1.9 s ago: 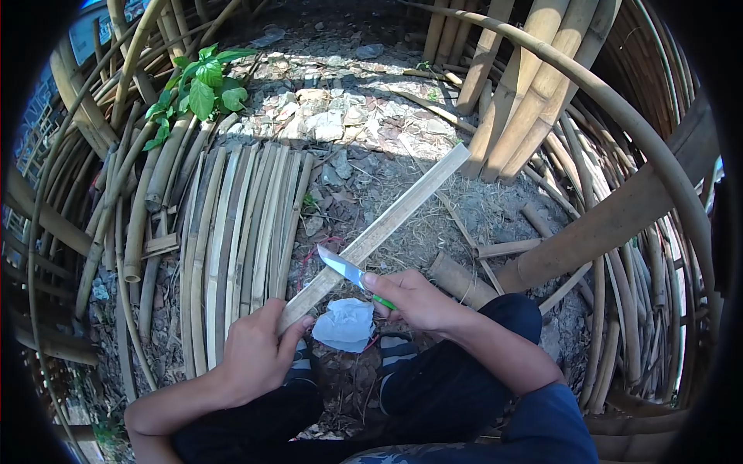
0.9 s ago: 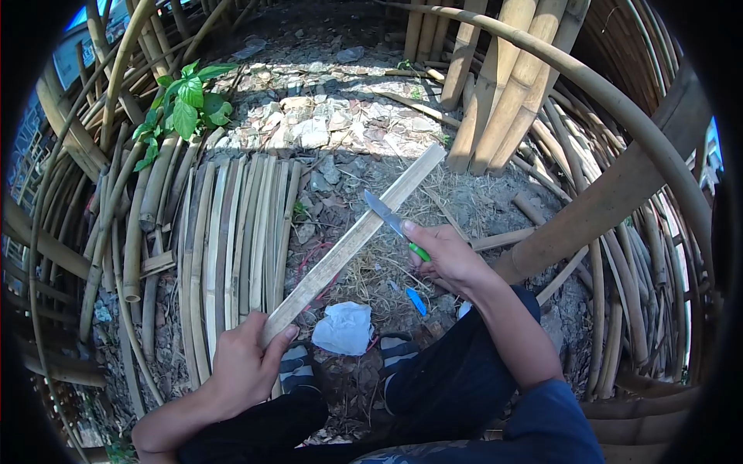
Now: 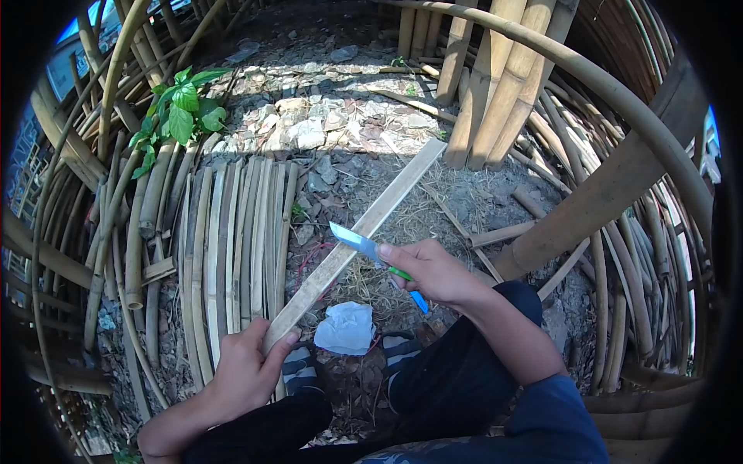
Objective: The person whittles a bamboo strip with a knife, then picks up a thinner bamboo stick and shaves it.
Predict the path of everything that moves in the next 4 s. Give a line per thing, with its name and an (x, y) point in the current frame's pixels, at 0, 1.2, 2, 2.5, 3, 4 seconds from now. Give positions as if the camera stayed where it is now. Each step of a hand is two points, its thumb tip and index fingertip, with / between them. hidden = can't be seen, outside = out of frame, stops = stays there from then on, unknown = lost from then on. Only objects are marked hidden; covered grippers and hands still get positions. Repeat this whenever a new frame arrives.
long flat bamboo strip: (311, 290) (318, 273) (327, 299) (324, 297) (320, 296) (314, 293)
green-handled knife: (373, 251) (373, 254) (355, 283) (353, 281) (352, 283) (378, 259)
left hand: (294, 337)/(272, 349) (288, 333)/(271, 349) (290, 334)/(282, 349) (288, 335)/(277, 342) (286, 334)/(271, 343) (278, 333)/(263, 344)
right hand: (381, 246)/(398, 286) (379, 261)/(394, 294) (364, 282)/(378, 321) (363, 279)/(382, 318) (363, 279)/(383, 318) (387, 253)/(396, 296)

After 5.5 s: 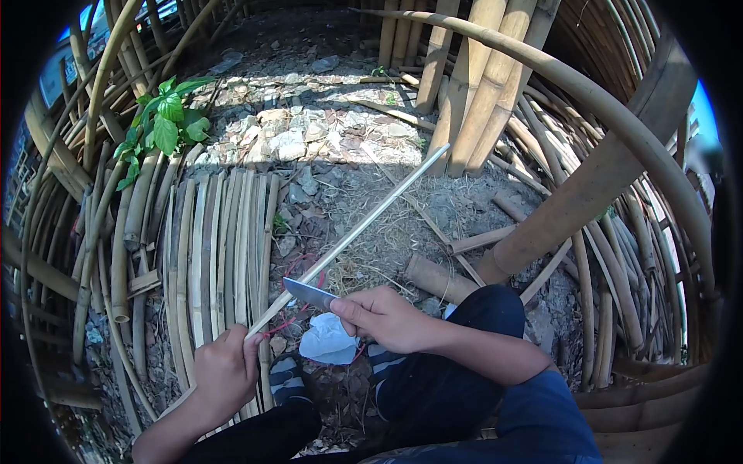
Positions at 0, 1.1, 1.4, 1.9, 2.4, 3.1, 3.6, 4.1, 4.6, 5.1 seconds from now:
long flat bamboo strip: (284, 298) (289, 300) (278, 298) (280, 294) (269, 286) (257, 293) (257, 307) (279, 309) (271, 312) (262, 312)
green-handled knife: (326, 302) (350, 273) (404, 214) (361, 259) (442, 192) (434, 237) (377, 237) (315, 295) (327, 289) (393, 221)
left hand: (252, 334)/(244, 347) (251, 341)/(239, 346) (241, 341)/(229, 347) (240, 338)/(227, 340) (225, 341)/(212, 343) (236, 330)/(221, 335) (248, 328)/(232, 330) (269, 332)/(249, 338) (265, 332)/(245, 340) (245, 334)/(233, 348)
right hand: (338, 297)/(356, 330) (356, 271)/(367, 311) (414, 207)/(415, 252) (369, 253)/(382, 295) (449, 185)/(448, 224) (443, 208)/(422, 232) (384, 236)/(372, 271) (321, 293)/(346, 331) (331, 287)/(349, 318) (398, 223)/(402, 259)

